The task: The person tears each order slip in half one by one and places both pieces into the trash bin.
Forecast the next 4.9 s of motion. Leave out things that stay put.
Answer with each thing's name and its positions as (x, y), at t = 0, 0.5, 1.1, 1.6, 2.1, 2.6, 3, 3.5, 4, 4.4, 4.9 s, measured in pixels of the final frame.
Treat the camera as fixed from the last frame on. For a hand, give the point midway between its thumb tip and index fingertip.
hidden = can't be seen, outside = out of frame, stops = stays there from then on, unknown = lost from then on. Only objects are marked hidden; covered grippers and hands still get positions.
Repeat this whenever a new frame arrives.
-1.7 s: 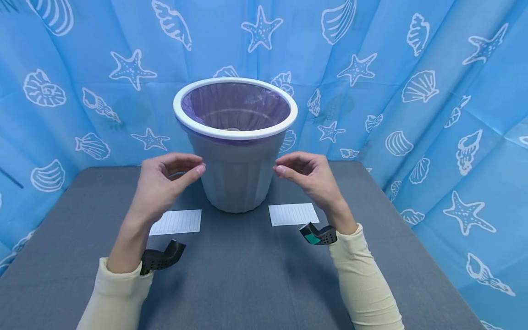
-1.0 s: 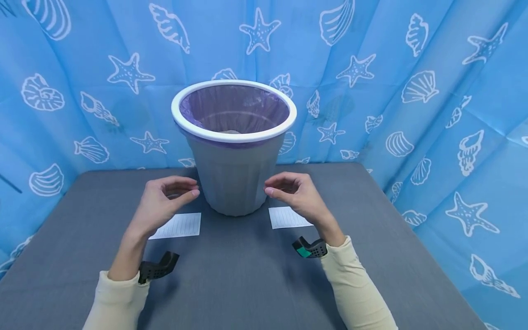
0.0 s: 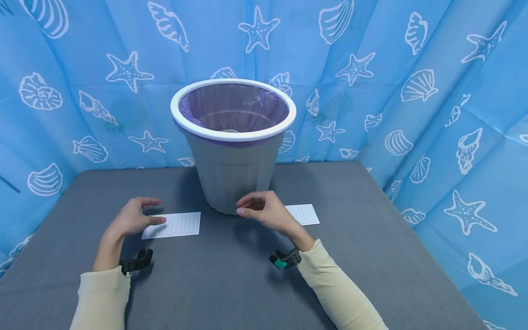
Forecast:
white paper order slip: (172, 225) (172, 226) (186, 242) (214, 248) (229, 225) (238, 204) (243, 199) (244, 205) (235, 198) (218, 196) (224, 211)
left hand: (169, 212) (171, 222) (188, 233) (215, 238) (231, 211) (242, 192) (248, 188) (246, 188) (235, 179) (224, 175) (238, 195)
right hand: (243, 209) (229, 225) (224, 228) (224, 237) (235, 212) (248, 193) (255, 186) (254, 189) (265, 183) (271, 183) (262, 196)

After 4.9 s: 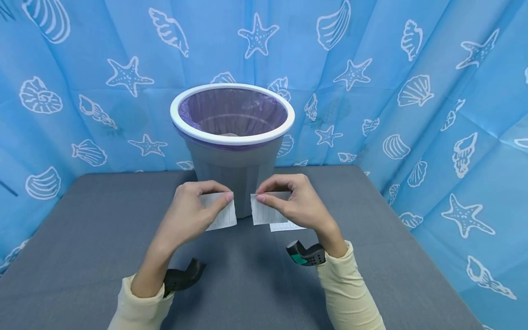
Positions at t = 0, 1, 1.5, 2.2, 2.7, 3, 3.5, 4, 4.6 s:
white paper order slip: (223, 213) (207, 125) (219, 71) hidden hidden hidden hidden hidden hidden
left hand: (237, 197) (222, 103) (228, 45) (224, 56) (218, 77) (214, 112) (225, 169) (260, 197) (278, 218)
right hand: (261, 198) (279, 104) (262, 58) (256, 70) (270, 91) (286, 126) (294, 171) (298, 182) (308, 196)

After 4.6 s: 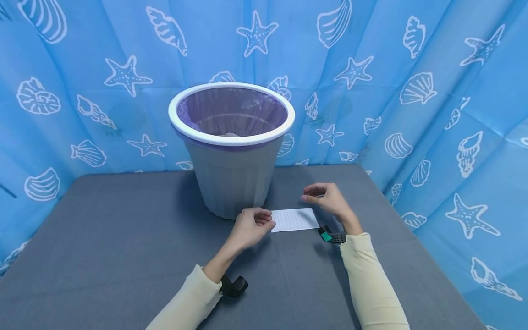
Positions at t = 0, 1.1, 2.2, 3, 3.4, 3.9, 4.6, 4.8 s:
white paper order slip: (294, 219) (287, 228) (266, 214) (245, 205) (243, 206) (233, 200) (218, 195) (212, 193)
left hand: (278, 218) (272, 220) (267, 200) (247, 189) (245, 188) (241, 184) (224, 173) (220, 171)
right hand: (309, 196) (295, 221) (270, 200) (251, 191) (251, 191) (255, 188) (266, 184) (270, 183)

